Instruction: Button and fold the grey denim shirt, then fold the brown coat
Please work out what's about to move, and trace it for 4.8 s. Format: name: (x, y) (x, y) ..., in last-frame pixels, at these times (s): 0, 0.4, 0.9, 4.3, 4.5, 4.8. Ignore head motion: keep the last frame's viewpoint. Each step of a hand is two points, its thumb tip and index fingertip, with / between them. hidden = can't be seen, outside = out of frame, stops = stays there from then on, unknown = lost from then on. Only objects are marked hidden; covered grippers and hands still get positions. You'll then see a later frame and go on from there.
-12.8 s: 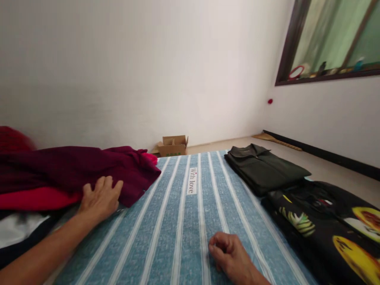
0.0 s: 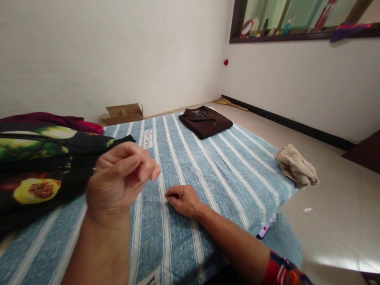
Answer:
brown coat: (205, 121) (205, 121) (205, 121) (182, 175) (178, 177) (171, 180)
left hand: (146, 153)/(147, 160) (166, 155)/(164, 157) (162, 158)/(161, 157) (145, 160)/(149, 164) (133, 154)/(140, 157) (117, 144)/(126, 144)

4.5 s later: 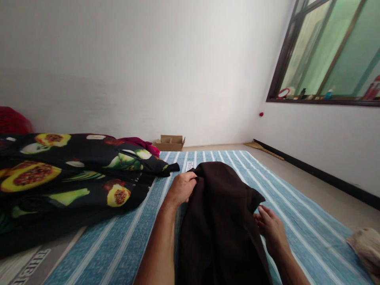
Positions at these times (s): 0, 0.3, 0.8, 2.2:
left hand: (195, 182)/(198, 186) (193, 172)/(197, 174) (166, 189)/(180, 179) (172, 176)/(171, 174)

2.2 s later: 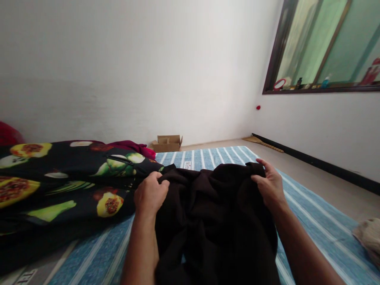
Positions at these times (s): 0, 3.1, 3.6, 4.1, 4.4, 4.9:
brown coat: (214, 222) (226, 251) (209, 206) (200, 184) (200, 188) (197, 189)
left hand: (166, 180)/(165, 177) (172, 197)/(171, 193) unknown

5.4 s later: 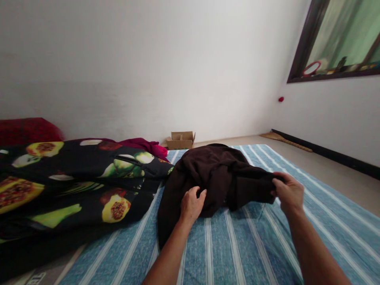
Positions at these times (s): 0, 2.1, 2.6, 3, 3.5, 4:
brown coat: (211, 180) (219, 186) (221, 190) (223, 191) (223, 195) (222, 202)
left hand: (204, 191)/(201, 188) (221, 205)/(222, 193) (240, 217)/(234, 224) (219, 197)/(211, 211) (171, 172)/(179, 172) (187, 186)/(189, 189)

